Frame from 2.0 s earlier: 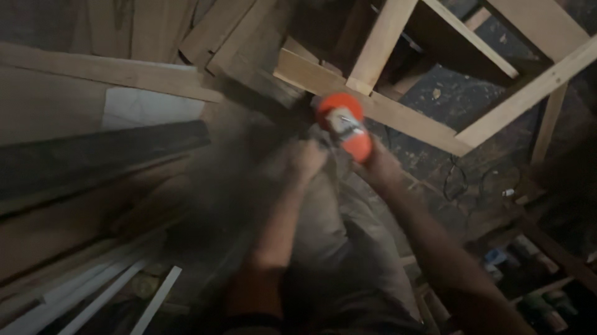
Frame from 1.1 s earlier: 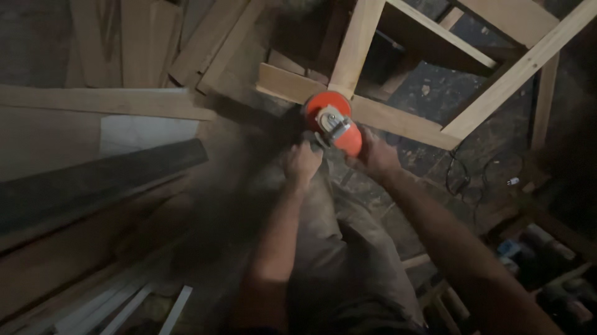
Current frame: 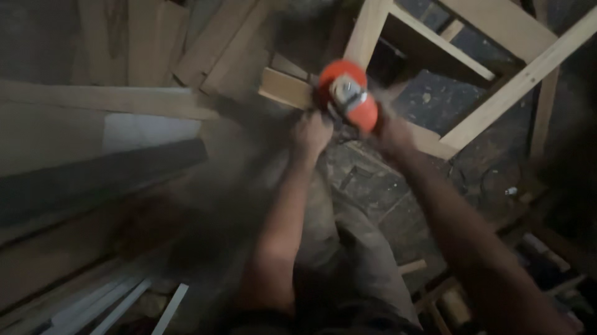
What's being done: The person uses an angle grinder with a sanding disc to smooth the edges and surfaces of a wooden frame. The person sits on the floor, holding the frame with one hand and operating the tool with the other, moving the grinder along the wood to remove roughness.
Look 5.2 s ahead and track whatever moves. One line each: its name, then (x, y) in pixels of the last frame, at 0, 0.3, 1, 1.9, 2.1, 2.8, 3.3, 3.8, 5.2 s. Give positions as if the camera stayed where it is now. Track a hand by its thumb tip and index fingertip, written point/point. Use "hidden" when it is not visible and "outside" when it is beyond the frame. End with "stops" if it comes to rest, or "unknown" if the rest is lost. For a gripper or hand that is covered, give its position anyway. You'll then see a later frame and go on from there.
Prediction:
orange angle grinder: (352, 99) (341, 118) (387, 32) (349, 70) outside (364, 1) (342, 52) (315, 104) outside
left hand: (328, 118)/(318, 116) (324, 132)/(316, 130) (348, 54)/(342, 50) (324, 91)/(313, 86) (339, 25)/(330, 20) (329, 31)/(319, 26) (316, 80)/(304, 75) (294, 124)/(285, 123) outside
right hand: (358, 130)/(373, 99) (354, 148)/(367, 116) (387, 74)/(410, 39) (357, 110)/(372, 78) (378, 38)/(400, 3) (368, 46)/(387, 15) (345, 93)/(366, 55) (326, 137)/(340, 105) (407, 6)/outside

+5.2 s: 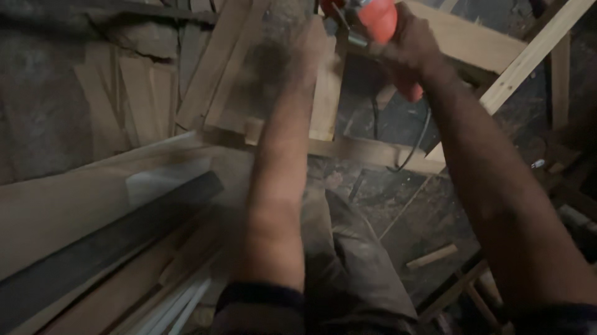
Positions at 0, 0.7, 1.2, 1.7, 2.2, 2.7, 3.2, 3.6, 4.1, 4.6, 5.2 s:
orange angle grinder: (375, 17) (323, 141) (324, 159) (352, 29) (345, 55) (329, 158) (328, 142) (349, 15) (342, 24) (319, 149) (334, 92)
left hand: (327, 39)/(321, 31) (304, 158)/(296, 157) (306, 175)/(297, 170) (319, 55)/(310, 56) (313, 79)/(305, 79) (309, 173)/(302, 171) (311, 163)/(301, 159) (314, 53)/(308, 52) (311, 53)/(303, 56) (301, 165)/(294, 167) (312, 113)/(305, 114)
right hand: (371, 55)/(386, 17) (331, 178)/(342, 147) (333, 189)/(346, 156) (360, 74)/(376, 41) (352, 100)/(369, 64) (335, 192)/(348, 159) (340, 174)/(353, 142) (358, 61)/(377, 24) (351, 69)/(368, 35) (335, 177)/(343, 146) (344, 128)/(356, 100)

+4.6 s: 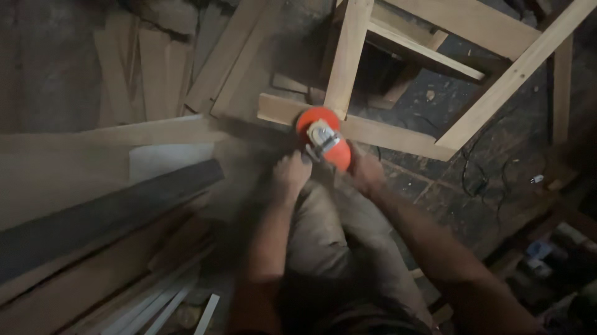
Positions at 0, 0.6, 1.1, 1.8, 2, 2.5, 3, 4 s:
orange angle grinder: (326, 141) (346, 87) outside (325, 149) (324, 150) (349, 107) (346, 126) (452, 181)
left hand: (307, 156)/(299, 158) (323, 106)/(315, 106) outside (309, 166)/(300, 164) (309, 170)/(298, 167) (325, 121)/(318, 122) (323, 138)/(317, 138) (408, 180)/(407, 179)
right hand: (339, 169)/(349, 140) (355, 121)/(367, 96) outside (338, 178)/(349, 148) (339, 179)/(350, 148) (357, 139)/(371, 109) (353, 156)/(368, 126) (435, 208)/(458, 189)

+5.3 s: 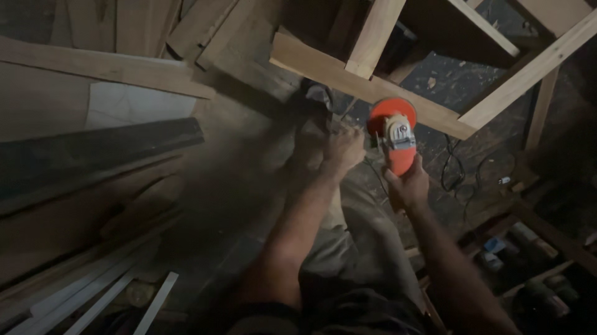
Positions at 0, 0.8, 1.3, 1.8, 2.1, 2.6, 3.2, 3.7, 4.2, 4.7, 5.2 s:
orange angle grinder: (397, 138) (397, 124) (299, 82) (402, 130) (361, 110) (439, 135) (402, 120) (533, 194) (403, 130) (319, 92) (274, 81)
left hand: (356, 145)/(355, 134) (354, 133)/(352, 128) (287, 103)/(277, 102) (357, 135)/(357, 129) (333, 127)/(322, 122) (399, 138)/(393, 131) (391, 133)/(377, 128) (495, 175)/(494, 171) (363, 127)/(361, 118) (288, 102)/(279, 97) (259, 100)/(249, 99)
right hand: (382, 168)/(409, 146) (381, 157)/(405, 136) (310, 121)/(327, 86) (383, 160)/(411, 141) (356, 147)/(375, 122) (421, 167)/(444, 149) (404, 158)/(425, 133) (499, 209)/(521, 207) (386, 159)/(413, 143) (315, 133)/(339, 110) (286, 120)/(304, 92)

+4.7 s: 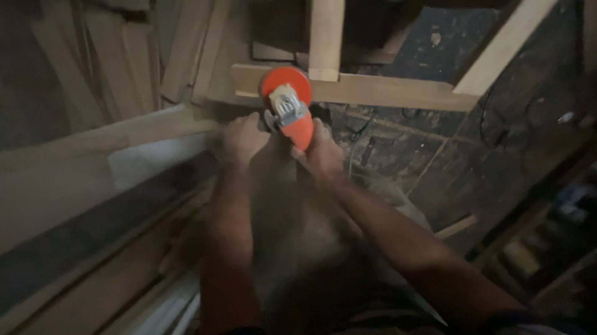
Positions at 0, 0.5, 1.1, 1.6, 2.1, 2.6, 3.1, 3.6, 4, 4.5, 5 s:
orange angle grinder: (290, 109) (248, 111) (258, 120) (346, 117) (331, 101) (325, 46) (319, 95) (332, 42) outside (332, 117) outside
left hand: (267, 126)/(259, 124) (242, 132)/(234, 133) (257, 142)/(252, 143) (317, 139)/(311, 133) (318, 128)/(306, 125) (305, 74)/(297, 69) (305, 122)/(292, 119) (310, 69)/(302, 69) (309, 12)/(301, 12) (317, 139)/(305, 135) (315, 33)/(303, 31)
right hand: (294, 150)/(312, 121) (267, 144)/(277, 113) (272, 150)/(276, 118) (343, 155)/(366, 123) (346, 139)/(359, 100) (335, 89)/(352, 49) (329, 130)/(343, 93) (344, 83)/(357, 40) (349, 25)/outside (342, 145)/(355, 111) (352, 41)/(372, 17)

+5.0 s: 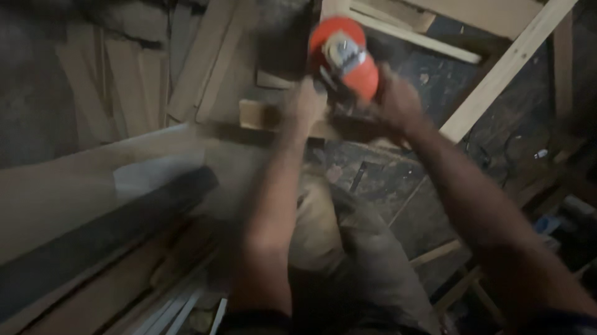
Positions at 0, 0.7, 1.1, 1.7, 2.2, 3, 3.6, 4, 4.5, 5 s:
orange angle grinder: (348, 61) (340, 95) (342, 179) (350, 150) (417, 167) (386, 170) (501, 279) (503, 283) (484, 267) (471, 271)
left hand: (320, 87)/(308, 83) (315, 113)/(303, 105) (323, 193)/(313, 189) (328, 172)/(321, 167) (384, 180)/(377, 173) (352, 181)/(343, 176) (485, 321)/(503, 302) (460, 318)/(490, 302) (439, 168)/(430, 149) (381, 81)/(384, 52)
right hand: (356, 101)/(374, 79) (348, 133)/(362, 98) (349, 209)/(365, 178) (357, 185)/(373, 159) (412, 202)/(428, 178) (381, 201)/(392, 179) (491, 286)/(487, 275) (513, 283)/(485, 271) (498, 258)/(470, 249) (506, 240)/(481, 229)

